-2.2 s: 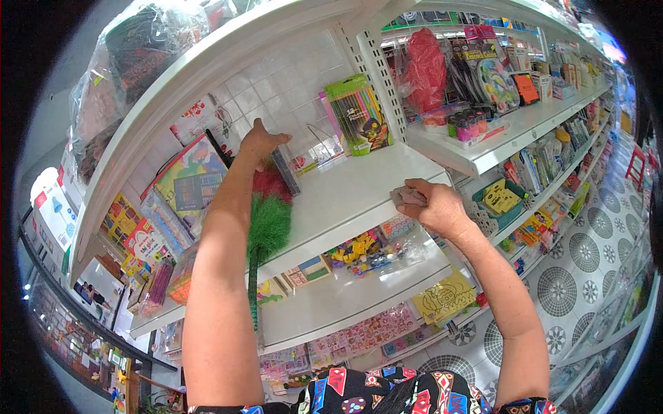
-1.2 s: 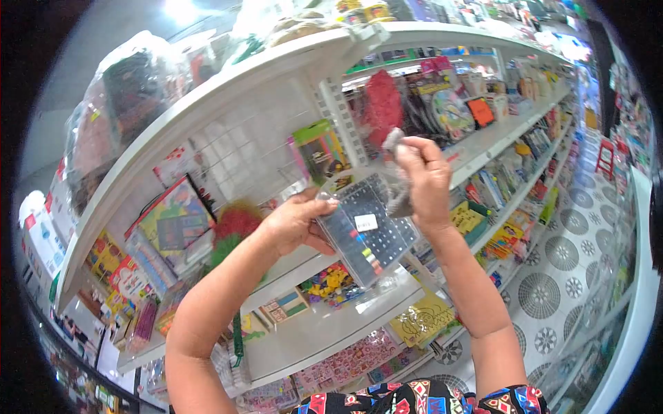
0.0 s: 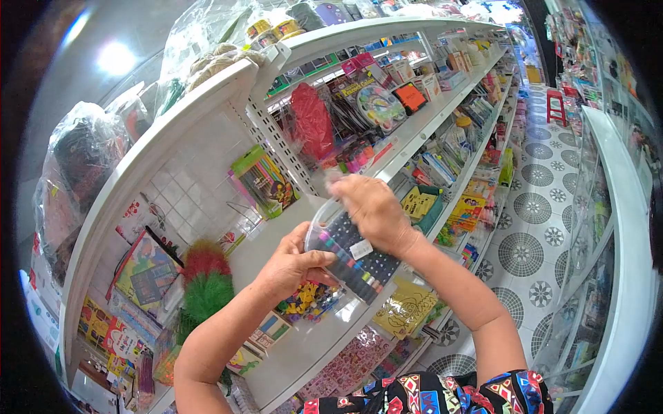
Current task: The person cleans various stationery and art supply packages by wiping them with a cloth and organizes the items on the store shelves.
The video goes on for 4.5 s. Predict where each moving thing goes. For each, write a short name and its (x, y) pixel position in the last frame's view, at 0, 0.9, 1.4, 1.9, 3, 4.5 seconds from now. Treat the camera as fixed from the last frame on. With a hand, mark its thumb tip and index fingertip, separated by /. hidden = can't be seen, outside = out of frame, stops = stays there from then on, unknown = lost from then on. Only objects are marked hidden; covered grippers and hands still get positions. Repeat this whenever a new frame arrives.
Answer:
grey cleaning cloth: (335, 181) (432, 269) (400, 243) (375, 186) (400, 229) (310, 223)
clear case of glitter pens: (354, 252) (389, 218) (369, 227) (380, 251) (345, 200) (222, 225)
left hand: (331, 255)/(331, 225) (346, 234)/(337, 210) (344, 209)/(365, 200) (333, 226)/(373, 215) (317, 191)/(310, 179) (209, 228)/(199, 216)
right hand: (342, 196)/(334, 184) (421, 236)/(422, 214) (394, 274)/(401, 252) (375, 192)/(382, 180) (384, 178)/(374, 174) (291, 211)/(303, 213)

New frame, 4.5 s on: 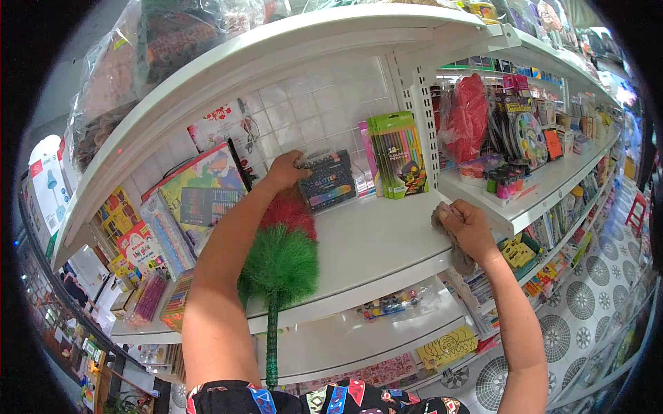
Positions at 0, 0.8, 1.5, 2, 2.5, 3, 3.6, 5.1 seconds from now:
grey cleaning cloth: (454, 236) (452, 232) (449, 232) (457, 235) (445, 217) (445, 214) (455, 216) (451, 215)
clear case of glitter pens: (327, 179) (338, 188) (329, 159) (395, 183) (404, 176) (408, 173) (420, 167) (418, 164)
wrapped bundle of green colored pencil boxes: (178, 302) (178, 302) (178, 302) (178, 302) (178, 302) (178, 302) (195, 306) (197, 310)
left hand: (308, 175)/(300, 156) (327, 185)/(324, 167) (310, 135)/(310, 128) (390, 147)/(387, 142) (292, 201)/(294, 157) (164, 314)/(168, 312) (161, 304)/(175, 304) (167, 300)/(183, 301)
right hand: (442, 212)/(448, 219) (442, 213)/(449, 222) (440, 215)/(444, 217) (435, 210)/(447, 194) (426, 195)/(426, 186) (431, 189)/(429, 182) (438, 187)/(441, 179) (437, 186)/(439, 178)

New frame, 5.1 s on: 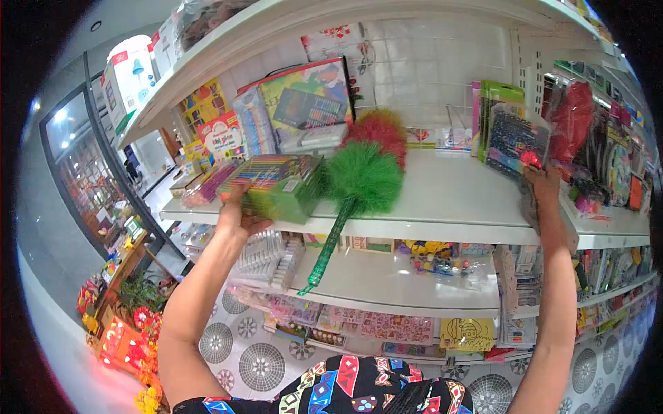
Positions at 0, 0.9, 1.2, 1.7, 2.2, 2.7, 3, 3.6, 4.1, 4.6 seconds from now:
grey cleaning cloth: (530, 203) (530, 204) (529, 207) (528, 204) (529, 203) (528, 208) (530, 207) (535, 207) (500, 189) (465, 171)
clear case of glitter pens: (517, 142) (518, 141) (521, 142) (527, 141) (522, 138) (520, 138) (518, 137) (513, 136) (447, 127) (418, 118)
wrapped bundle of green colored pencil boxes: (275, 186) (265, 184) (268, 163) (436, 118) (436, 119) (430, 117) (425, 116) (427, 113) (424, 92) (424, 92)
left hand: (239, 180)/(254, 187) (230, 170)/(235, 171) (216, 149)/(233, 142) (432, 95)/(415, 83) (430, 108)/(415, 88) (423, 124)/(406, 101) (416, 125)/(403, 99) (405, 123)/(397, 74) (242, 238)/(234, 191) (224, 282)/(226, 247)
right hand: (528, 170)/(532, 164) (524, 171)/(531, 162) (526, 171)/(533, 161) (527, 172)/(535, 165) (527, 173)/(534, 164) (527, 175)/(533, 164) (526, 175)/(533, 164) (528, 173)/(535, 166) (484, 162)/(488, 146) (444, 146)/(454, 135)

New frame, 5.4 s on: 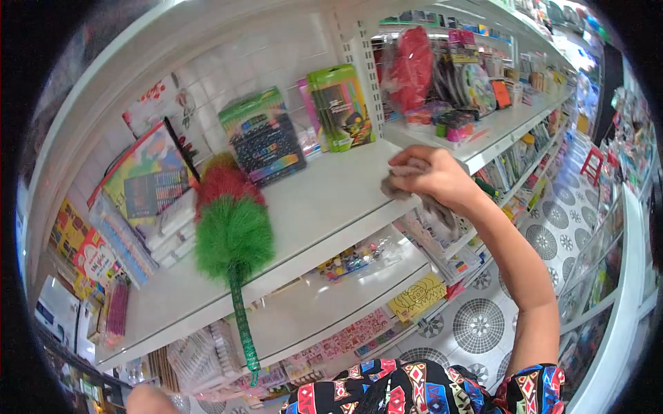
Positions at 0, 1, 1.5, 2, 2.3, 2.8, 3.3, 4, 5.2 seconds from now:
grey cleaning cloth: (410, 184) (554, 340) (537, 340) (534, 341) (528, 335) (499, 246) (352, 208) (368, 217) (523, 241)
lime green colored pencil box: (342, 108) (342, 108) (342, 108) (349, 110) (355, 126) (352, 234) (331, 247) (346, 260) (462, 298)
left hand: outside (344, 93)/(334, 66) (346, 96)/(341, 64) (359, 93)/(343, 68) (362, 129)/(350, 114) (344, 287)/(330, 262) (296, 274)/(340, 253) (312, 250)/(367, 233) (475, 302)/(485, 298)
right hand: (409, 190)/(406, 172) (542, 347)/(548, 326) (523, 345)/(531, 324) (521, 348)/(527, 328) (515, 343)/(520, 321) (504, 254)/(503, 205) (358, 203)/(344, 183) (365, 232)/(356, 198) (529, 245)/(521, 235)

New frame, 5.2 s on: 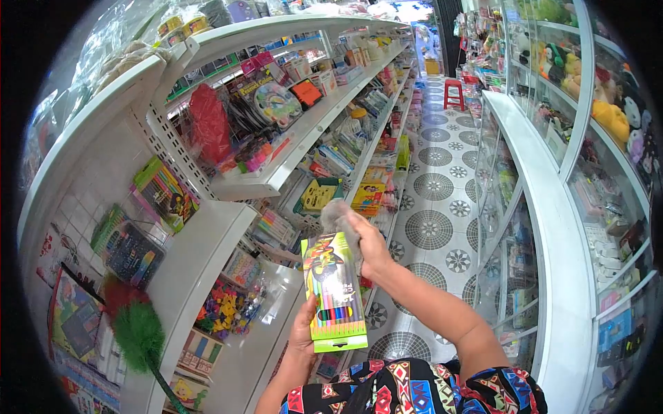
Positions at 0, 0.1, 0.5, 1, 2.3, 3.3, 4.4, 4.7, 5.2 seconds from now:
grey cleaning cloth: (337, 218) (349, 232) (362, 274) (315, 305) (385, 224) (380, 252) (388, 271) (364, 268) (285, 205)
lime green colored pencil box: (334, 291) (335, 290) (341, 287) (317, 275) (281, 157) (161, 300) stops
lime green colored pencil box: (166, 194) (166, 194) (166, 194) (166, 194) (166, 194) (166, 194) (169, 194) (172, 186) (253, 217)
left hand: (312, 295)/(335, 283) (317, 295)/(334, 286) (331, 290)/(324, 271) (292, 277)/(328, 267) (269, 204)/(265, 202) (157, 195)/(143, 182) (156, 185)/(144, 182) (162, 184)/(160, 178) (264, 226)/(258, 212)
right hand: (344, 217)/(333, 214) (355, 219)/(339, 219) (357, 251)/(340, 250) (322, 324)/(312, 300) (394, 209)/(385, 204) (389, 237)/(390, 223) (391, 263)/(389, 245) (369, 259)/(362, 237) (299, 221)/(291, 201)

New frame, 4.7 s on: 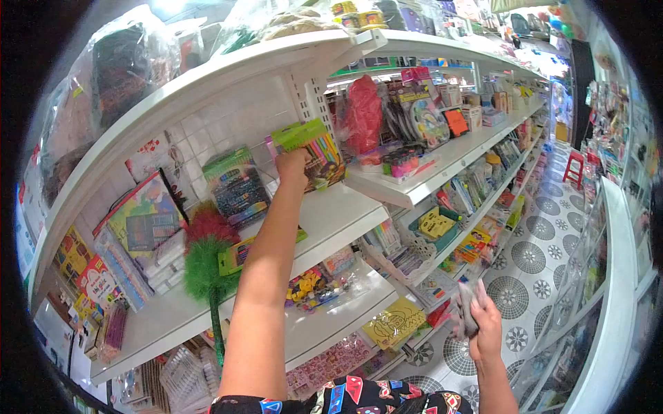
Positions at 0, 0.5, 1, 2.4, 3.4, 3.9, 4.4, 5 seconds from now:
grey cleaning cloth: (465, 308) (450, 229) (478, 281) hidden (497, 312) (490, 309) (502, 335) (503, 345)
lime green colored pencil box: (313, 155) (395, 222) (413, 287) (440, 323) (276, 218) (267, 237) stops
left hand: (307, 150)/(305, 144) (410, 236)/(411, 221) (399, 262)/(416, 251) (419, 317)/(432, 301) (266, 206)/(271, 199) (258, 217)/(260, 203) (301, 139)/(268, 127) (308, 138)/(272, 125)
right hand: (474, 303)/(475, 281) (456, 248)/(455, 228) (475, 290)/(478, 265) (460, 297)/(445, 289) (511, 295)/(504, 284) (501, 293)/(495, 281) (516, 320)/(514, 309) (518, 328)/(516, 321)

